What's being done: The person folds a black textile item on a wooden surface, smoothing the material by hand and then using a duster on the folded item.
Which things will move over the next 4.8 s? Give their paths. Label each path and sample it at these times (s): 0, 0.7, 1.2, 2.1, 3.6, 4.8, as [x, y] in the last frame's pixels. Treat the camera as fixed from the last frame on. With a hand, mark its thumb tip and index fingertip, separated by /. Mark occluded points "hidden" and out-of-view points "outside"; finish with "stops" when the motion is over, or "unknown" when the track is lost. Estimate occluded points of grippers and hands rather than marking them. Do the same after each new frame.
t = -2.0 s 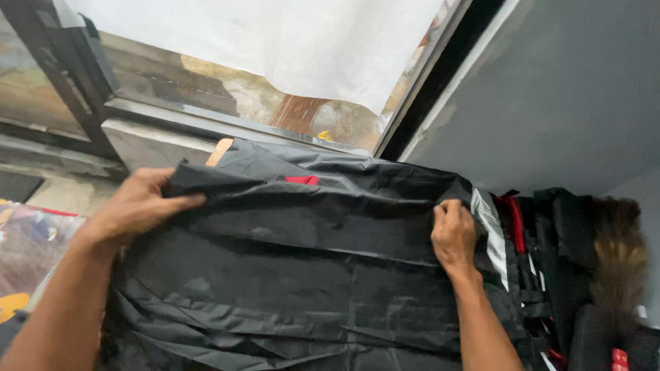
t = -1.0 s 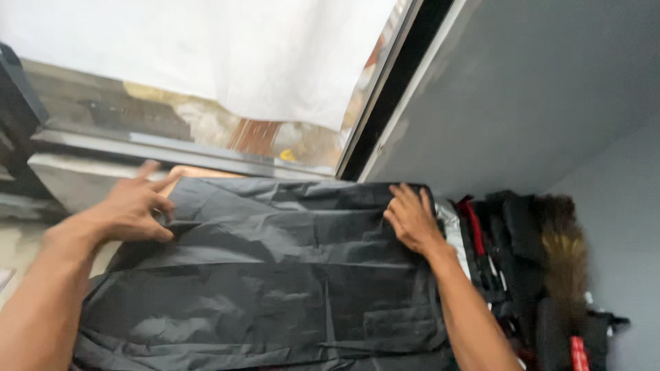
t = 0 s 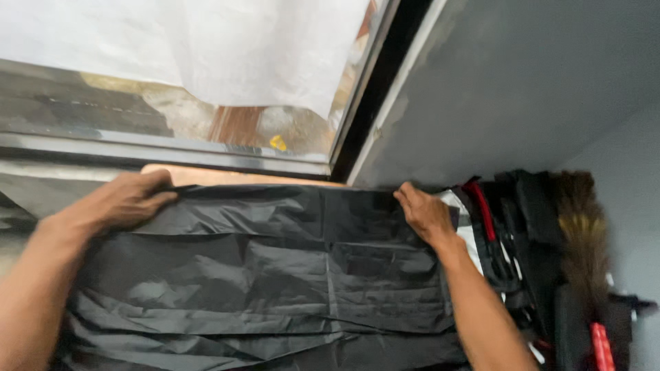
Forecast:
black textile with silver reflective stripe: [270, 280] [263, 300] [275, 295] [286, 298] [296, 326] [281, 321]
left hand: [172, 198]/[164, 194] [225, 224]/[203, 208] [200, 211]/[197, 189] [265, 232]/[244, 200] [232, 310]/[208, 249] [241, 302]/[211, 242]
right hand: [396, 195]/[407, 199] [380, 206]/[394, 209] [373, 196]/[385, 183] [375, 229]/[393, 213] [228, 334]/[260, 279] [281, 291]/[315, 250]

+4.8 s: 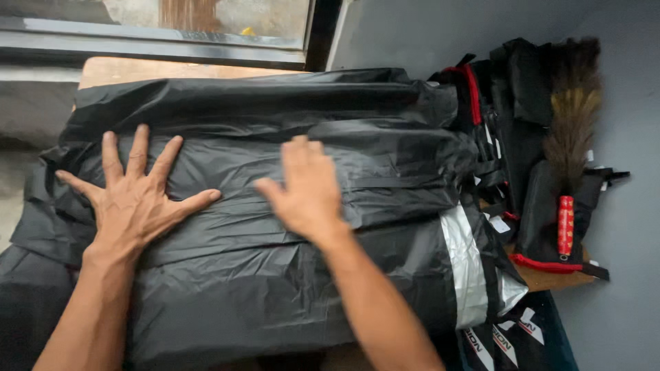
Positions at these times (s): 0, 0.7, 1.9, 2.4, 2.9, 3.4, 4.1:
black textile with silver reflective stripe: [263, 211] [274, 214] [273, 188] [271, 196] [266, 198] [271, 206] [272, 211]
left hand: [218, 194]/[177, 139] [219, 173]/[185, 129] [214, 140]/[194, 103] [214, 138]/[189, 102] [213, 135]/[190, 100] [209, 133]/[189, 99] [217, 134]/[191, 99]
right hand: [259, 184]/[291, 144] [315, 150]/[338, 113] [287, 99]/[311, 76] [319, 133]/[343, 120] [334, 124]/[361, 97] [305, 116]/[320, 90] [248, 164]/[271, 117]

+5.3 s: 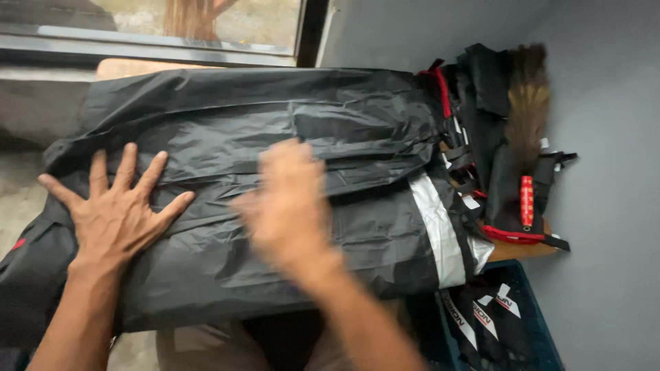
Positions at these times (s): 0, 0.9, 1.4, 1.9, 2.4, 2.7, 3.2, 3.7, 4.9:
black textile with silver reflective stripe: [253, 194] [249, 181] [256, 197] [248, 184] [252, 183] [244, 181] [246, 198] [256, 202] [245, 204]
left hand: [191, 197]/[166, 154] [184, 198]/[159, 149] [181, 195]/[154, 150] [190, 190]/[161, 147] [187, 190]/[160, 147] [184, 191]/[157, 146] [166, 192]/[126, 137] [42, 289]/[56, 284] [117, 191]/[112, 157]
right hand: [246, 196]/[273, 152] [368, 222]/[390, 193] [188, 289]/[213, 229] [376, 226]/[404, 199] [193, 262]/[228, 224] [357, 200]/[386, 183] [306, 205]/[315, 165] [291, 219]/[293, 184] [288, 224]/[286, 192]

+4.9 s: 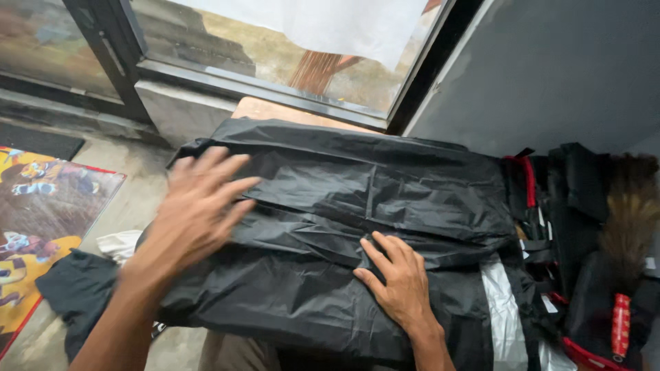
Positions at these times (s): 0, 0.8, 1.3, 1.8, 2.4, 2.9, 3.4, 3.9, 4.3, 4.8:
black textile with silver reflective stripe: [330, 242] [332, 240] [334, 230] [331, 236] [341, 232] [339, 234] [336, 238] [323, 249] [329, 288] [320, 233]
left hand: [243, 204]/[249, 178] [288, 196]/[281, 144] [285, 196]/[279, 140] [292, 192]/[286, 138] [285, 196]/[280, 140] [288, 195]/[285, 136] [241, 315]/[292, 281] [155, 331]/[216, 293] [155, 261]/[206, 205] [239, 175]/[250, 178]
right hand: [358, 271]/[364, 241] [303, 179]/[324, 141] [373, 164]/[393, 152] [421, 165]/[444, 151] [365, 160]/[382, 145] [455, 205]/[469, 175] outside/[468, 349] outside/[494, 356] outside/[556, 359] [463, 243]/[458, 237]

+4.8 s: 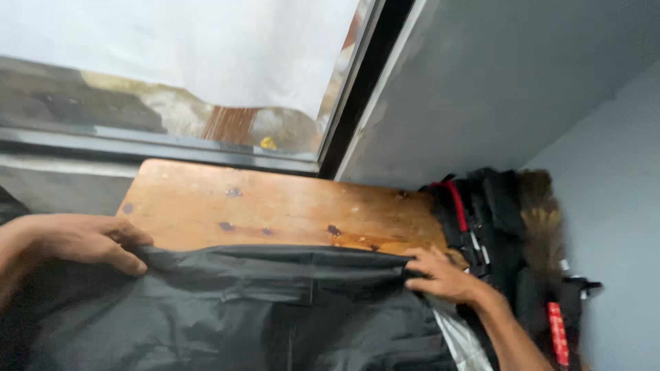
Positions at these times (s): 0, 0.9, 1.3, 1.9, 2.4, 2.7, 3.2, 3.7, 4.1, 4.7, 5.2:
black textile with silver reflective stripe: [258, 314] [255, 331] [259, 330] [261, 330] [274, 343] [286, 344] [286, 344] [286, 344] [277, 343] [269, 348] [269, 334]
left hand: [139, 271]/[157, 267] [143, 245]/[143, 250] [178, 266]/[161, 263] outside/[237, 291] outside/[177, 306] [33, 344]/outside [25, 363]/outside [19, 354]/outside [15, 360]/outside [216, 329]/[186, 278] [172, 311]/[123, 261]
right hand: [409, 285]/[403, 277] [412, 276]/[426, 273] [381, 300]/[384, 267] [357, 321]/[371, 277] [346, 363]/[366, 311] [350, 347]/[371, 302] [359, 350]/[380, 309] [339, 341]/[361, 297] [333, 338]/[357, 296] [323, 326]/[341, 284] [383, 310]/[396, 276]

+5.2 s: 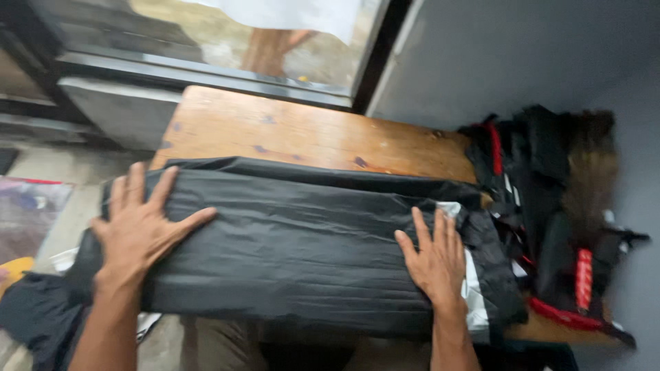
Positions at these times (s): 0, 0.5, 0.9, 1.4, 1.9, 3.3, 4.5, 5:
left hand: [212, 210]/[173, 169] [194, 179]/[174, 141] [229, 227]/[206, 170] [245, 262]/[228, 201] [252, 260]/[229, 199] [262, 185]/[243, 159] [180, 162]/[170, 159] [207, 176]/[161, 158]
right hand: [400, 239]/[416, 210] [380, 238]/[398, 203] [348, 260]/[366, 223] [217, 267]/[257, 219] [420, 266]/[453, 241] [413, 204]/[441, 189] stops

